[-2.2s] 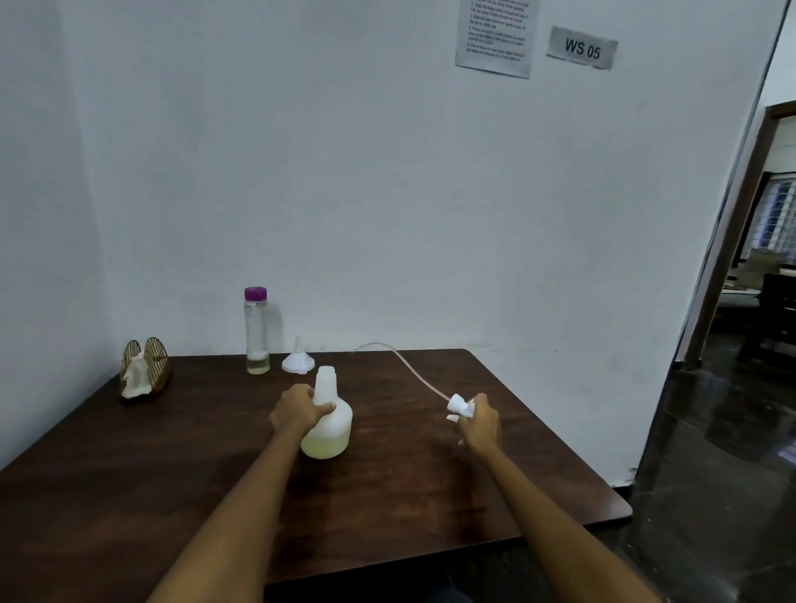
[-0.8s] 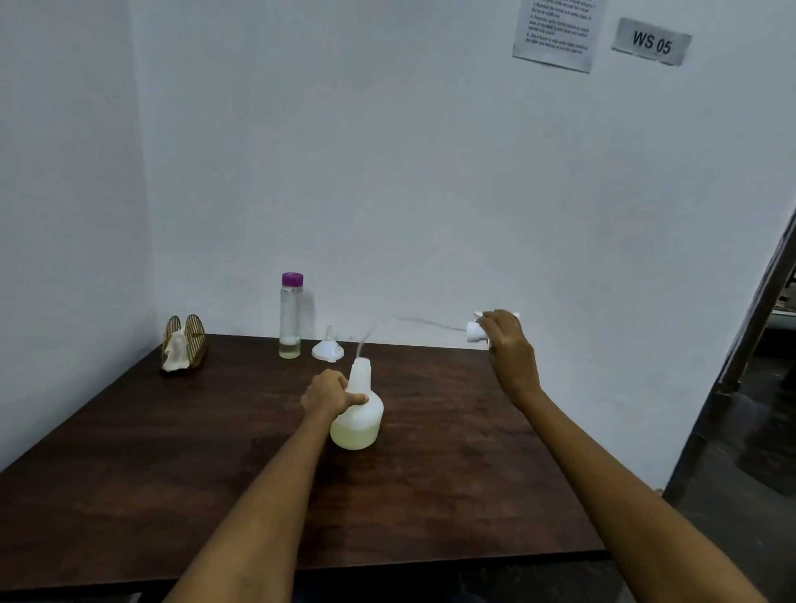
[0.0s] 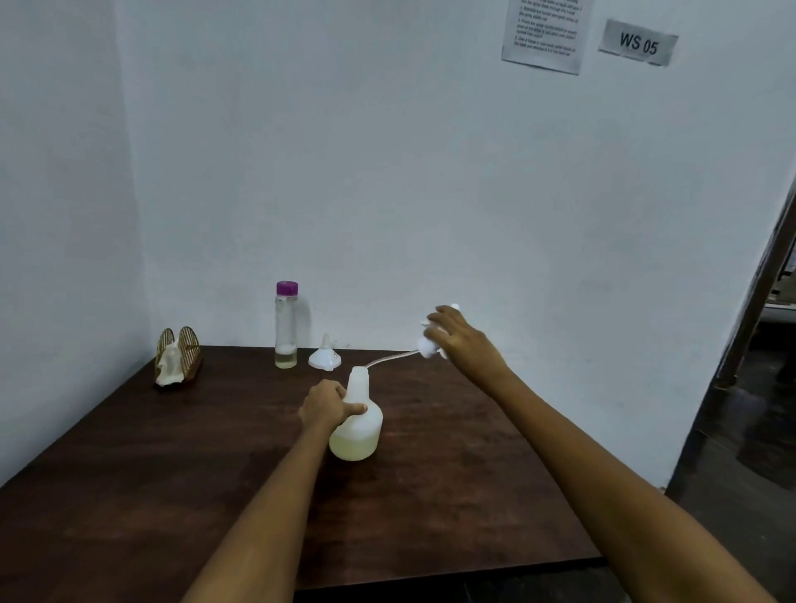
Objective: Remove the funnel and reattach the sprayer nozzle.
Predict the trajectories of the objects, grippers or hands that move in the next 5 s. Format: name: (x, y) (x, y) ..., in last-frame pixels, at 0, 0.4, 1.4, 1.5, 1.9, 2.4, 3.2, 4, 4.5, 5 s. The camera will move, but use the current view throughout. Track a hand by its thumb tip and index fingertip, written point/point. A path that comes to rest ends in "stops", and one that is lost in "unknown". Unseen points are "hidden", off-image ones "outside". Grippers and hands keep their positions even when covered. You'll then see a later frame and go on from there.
white sprayer nozzle with tube: (434, 338) (362, 340) (359, 355) (359, 357) (358, 363) (364, 358) (363, 352) (357, 361) (357, 344) (359, 347)
left hand: (366, 406)/(343, 405) (364, 404)/(344, 401) (373, 389)/(363, 378) (370, 390)/(363, 382) (374, 392)/(366, 388) (376, 392)/(367, 385) (375, 390)/(367, 384) (374, 395)/(366, 393) (374, 395)/(366, 384) (372, 397)/(365, 386)
right hand: (452, 356)/(437, 342) (359, 347)/(346, 330) (350, 353)/(358, 358) (346, 351)/(350, 352) (362, 366)/(371, 372) (386, 355)/(362, 336) (384, 345)/(368, 325) (373, 344)/(371, 347) (345, 365)/(373, 360) (357, 376)/(369, 358)

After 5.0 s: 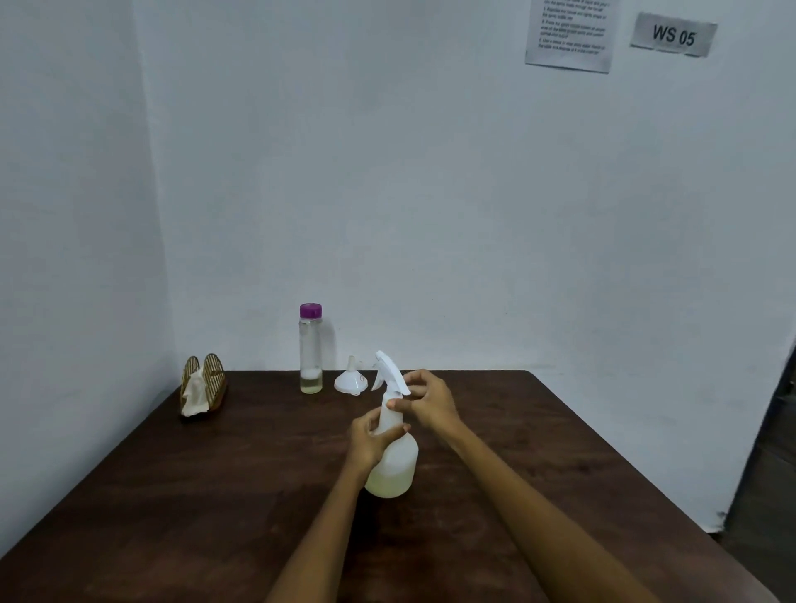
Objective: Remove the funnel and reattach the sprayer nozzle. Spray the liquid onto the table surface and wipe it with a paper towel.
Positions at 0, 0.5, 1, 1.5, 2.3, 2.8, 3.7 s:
translucent spray bottle: (393, 460) (396, 460) (394, 461) (398, 462) (435, 538) (454, 535) (552, 550)
white sprayer nozzle with tube: (389, 373) (391, 373) (389, 375) (406, 379) (356, 453) (361, 470) (473, 455)
left hand: (405, 426)/(397, 414) (402, 422)/(396, 415) (397, 425)/(393, 416) (395, 434)/(382, 420) (226, 591)/(206, 550) (216, 589)/(197, 553) (273, 571)/(240, 550)
right hand: (389, 405)/(400, 384) (380, 400)/(390, 395) (376, 402)/(386, 393) (386, 404)/(406, 377) (327, 474)/(339, 470) (348, 496)/(365, 471) (466, 477)/(453, 467)

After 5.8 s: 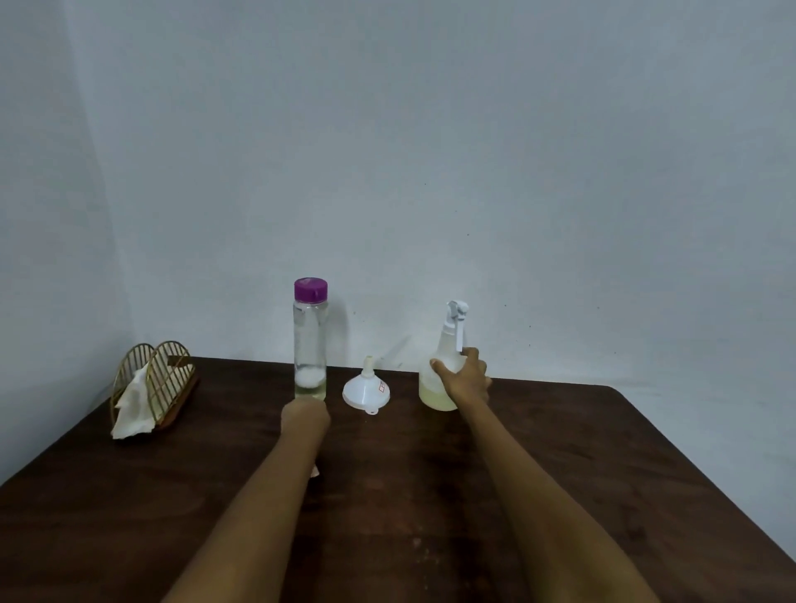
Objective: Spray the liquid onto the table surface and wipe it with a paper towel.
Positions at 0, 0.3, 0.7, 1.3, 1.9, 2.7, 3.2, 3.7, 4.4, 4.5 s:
white paper towel: hidden hidden hidden (129, 389) (179, 359) outside (457, 548) (205, 520) (467, 476) (379, 471)
left hand: (319, 422)/(315, 413) (312, 473)/(292, 426) (92, 514)/(68, 476) (45, 503)/(32, 479) (11, 544)/(32, 533) outside outside/(94, 585) outside/(54, 559) (123, 522)/(75, 548) (108, 508)/(67, 540)
right hand: (434, 358)/(460, 352) (426, 384)/(465, 374) (320, 395)/(331, 399) (121, 380)/(155, 358) (193, 339)/(193, 340) outside (411, 540)/(417, 554) (174, 564)/(191, 537) (436, 480)/(445, 473) (341, 482)/(353, 473)

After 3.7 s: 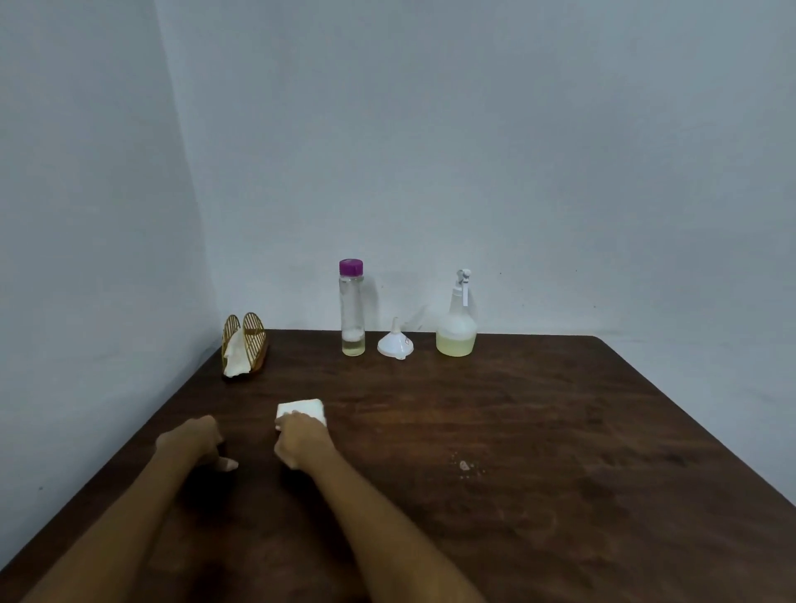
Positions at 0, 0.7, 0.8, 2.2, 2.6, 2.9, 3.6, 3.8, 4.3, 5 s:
white paper towel: (301, 414) (474, 388) (411, 387) (280, 450) (424, 425) (542, 444) (321, 473) (476, 456) (463, 494) (594, 536)
left hand: (235, 463)/(214, 436) (251, 415)/(227, 428) (242, 406)/(221, 424) (235, 430)/(202, 408) (249, 438)/(212, 409) (267, 434)/(232, 407) (216, 452)/(179, 434) (252, 454)/(219, 433) (255, 470)/(223, 451) (321, 488)/(288, 462)
right hand: (288, 435)/(292, 426) (451, 390)/(458, 389) (385, 393)/(393, 392) (259, 476)/(263, 473) (413, 448)/(406, 436) (522, 452)/(512, 459) (312, 505)/(305, 484) (465, 482)/(457, 467) (434, 502)/(442, 489) (571, 566)/(559, 538)

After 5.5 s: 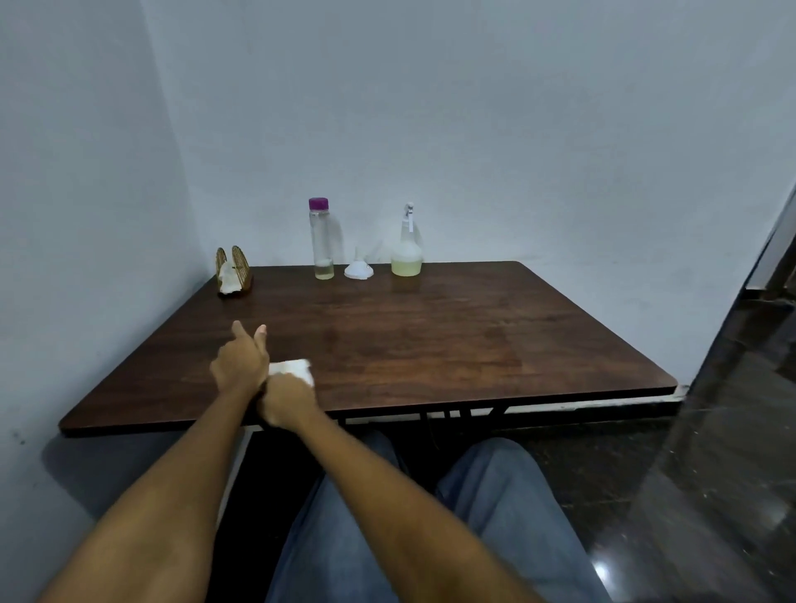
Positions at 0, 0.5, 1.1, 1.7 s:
white paper towel: (291, 373) (464, 356) (513, 365) (701, 573)
left hand: (258, 327)/(231, 324) (321, 322)/(295, 319) (466, 319)/(447, 308) (670, 534)/(670, 521)
right hand: (269, 397)/(281, 393) (449, 377)/(442, 363) (522, 378)/(511, 366) (726, 581)/(709, 582)

